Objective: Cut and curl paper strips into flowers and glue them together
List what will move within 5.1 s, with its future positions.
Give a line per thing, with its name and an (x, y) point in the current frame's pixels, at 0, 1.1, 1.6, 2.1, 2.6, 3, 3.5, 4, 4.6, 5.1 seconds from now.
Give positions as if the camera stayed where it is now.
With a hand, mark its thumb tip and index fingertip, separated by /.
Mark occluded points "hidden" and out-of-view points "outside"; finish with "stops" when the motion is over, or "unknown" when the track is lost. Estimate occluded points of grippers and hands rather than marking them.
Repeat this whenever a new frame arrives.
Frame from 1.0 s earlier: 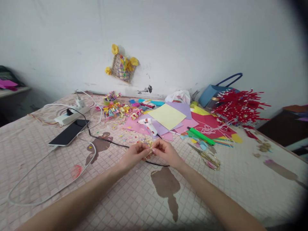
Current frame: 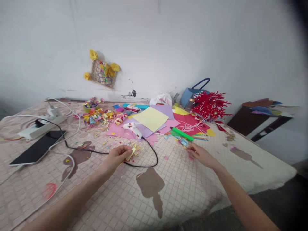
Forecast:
small pale yellow paper piece: (132, 152) (137, 149) (138, 151) (137, 152) (138, 153) (138, 153) (140, 152) hidden hidden hidden
gold-handled scissors: (188, 149) (143, 142) (144, 142) (145, 143) (146, 144) (146, 144) (147, 146) (175, 124) (158, 124) (158, 125)
left hand: (135, 150)/(132, 153) (140, 151)/(137, 153) (139, 151)/(136, 154) (138, 152)/(135, 153) (139, 152)/(138, 155) (138, 153)/(136, 154) (139, 154)/(138, 155) (139, 158)/(140, 163) (138, 161)/(141, 163) (142, 166)/(146, 161)
right hand: (186, 150)/(189, 152) (138, 150)/(141, 152) (138, 151)/(142, 154) (138, 153)/(140, 151) (138, 151)/(140, 153) (139, 150)/(141, 153) (141, 152)/(144, 153) (169, 123)/(168, 123) (159, 124)/(158, 123) (175, 129)/(174, 128)

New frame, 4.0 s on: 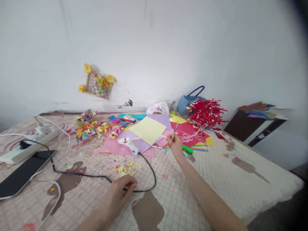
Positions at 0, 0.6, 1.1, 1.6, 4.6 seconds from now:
gold-handled scissors: (173, 135) (155, 135) stops
purple paper sheet: (155, 128) (155, 128) (155, 128) (155, 128) (181, 158)
green pen-shaped tool: (187, 149) (187, 149) (180, 145) (178, 139) (175, 147)
left hand: (135, 183)/(136, 189) (133, 186)/(137, 188) (138, 193)/(142, 187) (138, 194)/(142, 188) (136, 214)/(143, 208)
right hand: (166, 136)/(165, 136) (156, 137)/(155, 136) (173, 142)/(172, 141) (178, 142)/(180, 138) (207, 170)/(203, 160)

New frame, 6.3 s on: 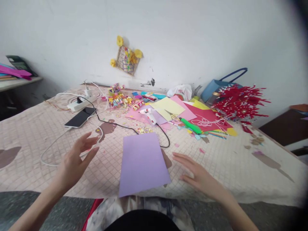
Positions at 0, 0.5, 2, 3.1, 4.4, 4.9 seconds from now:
purple paper sheet: (143, 162) (143, 162) (143, 162) (157, 176) (154, 156) (155, 156)
left hand: (98, 147)/(91, 134) (126, 161)/(130, 156) (118, 187)/(127, 186) (121, 174)/(126, 172) (137, 171)/(138, 171) (143, 176)/(150, 173)
right hand: (180, 174)/(174, 158) (171, 154)/(156, 162) (165, 185)/(160, 171) (193, 176)/(188, 174) (170, 181)/(168, 179) (168, 175)/(164, 178)

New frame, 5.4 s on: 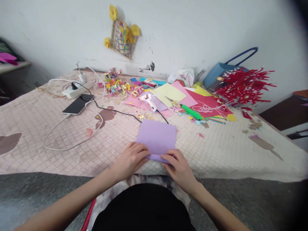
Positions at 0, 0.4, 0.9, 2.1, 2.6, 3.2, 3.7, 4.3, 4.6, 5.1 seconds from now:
purple paper sheet: (156, 140) (156, 140) (156, 140) (157, 140) (156, 139) (156, 139) (156, 141) (150, 143) (147, 141) (147, 141)
left hand: (148, 158)/(152, 156) (148, 160)/(150, 158) (148, 162)/(150, 161) (149, 157)/(148, 159) (148, 156)/(148, 158) (147, 157)/(149, 157) (147, 158)/(150, 159) (128, 152)/(133, 156) (119, 142)/(124, 135) (117, 144)/(117, 139)
right hand: (166, 163)/(161, 157) (165, 163)/(160, 160) (162, 165)/(161, 163) (163, 159)/(162, 163) (164, 159)/(161, 160) (162, 161)/(161, 158) (184, 140)/(182, 137) (171, 111)/(171, 108) (177, 100)/(178, 98) (172, 95)/(173, 93)

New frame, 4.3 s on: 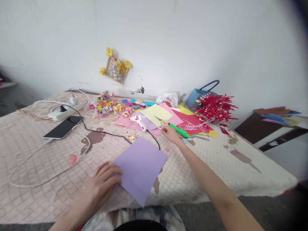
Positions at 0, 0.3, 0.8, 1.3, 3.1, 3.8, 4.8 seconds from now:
gold-handled scissors: (162, 121) (162, 121) (162, 117) (175, 124) (146, 208) (138, 202) (138, 198)
purple paper sheet: (141, 167) (137, 164) (137, 164) (137, 164) (133, 156) stops
left hand: (116, 180)/(122, 184) (107, 168)/(112, 160) (105, 171)/(105, 165) (110, 177)/(111, 180) (118, 166)/(118, 157) (121, 168)/(120, 159) (121, 169)/(120, 159)
right hand: (160, 131)/(160, 128) (165, 120)/(166, 117) (161, 115)/(161, 114) (176, 122)/(172, 127) (146, 219)/(142, 224) (138, 202)/(139, 222) (138, 199)/(138, 219)

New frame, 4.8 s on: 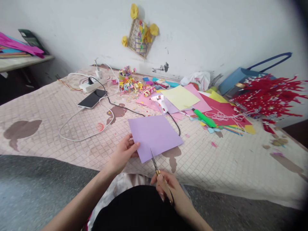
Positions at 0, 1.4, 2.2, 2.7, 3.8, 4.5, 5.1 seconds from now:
gold-handled scissors: (158, 172) (155, 168) (154, 169) (153, 167) (160, 166) (157, 166) (152, 157)
purple paper sheet: (154, 136) (155, 139) (154, 140) (155, 141) (157, 145) (156, 143) (152, 140)
left hand: (143, 143)/(141, 135) (142, 144)/(142, 142) (141, 145)/(137, 153) (141, 147)/(138, 154) (141, 149)/(138, 155) (142, 151)/(143, 155) (140, 149)/(142, 155)
right hand: (158, 173)/(155, 187) (157, 169)/(152, 185) (156, 170)/(150, 185) (155, 163)/(150, 181) (164, 160)/(157, 184) (158, 160)/(151, 181) (151, 153)/(152, 177)

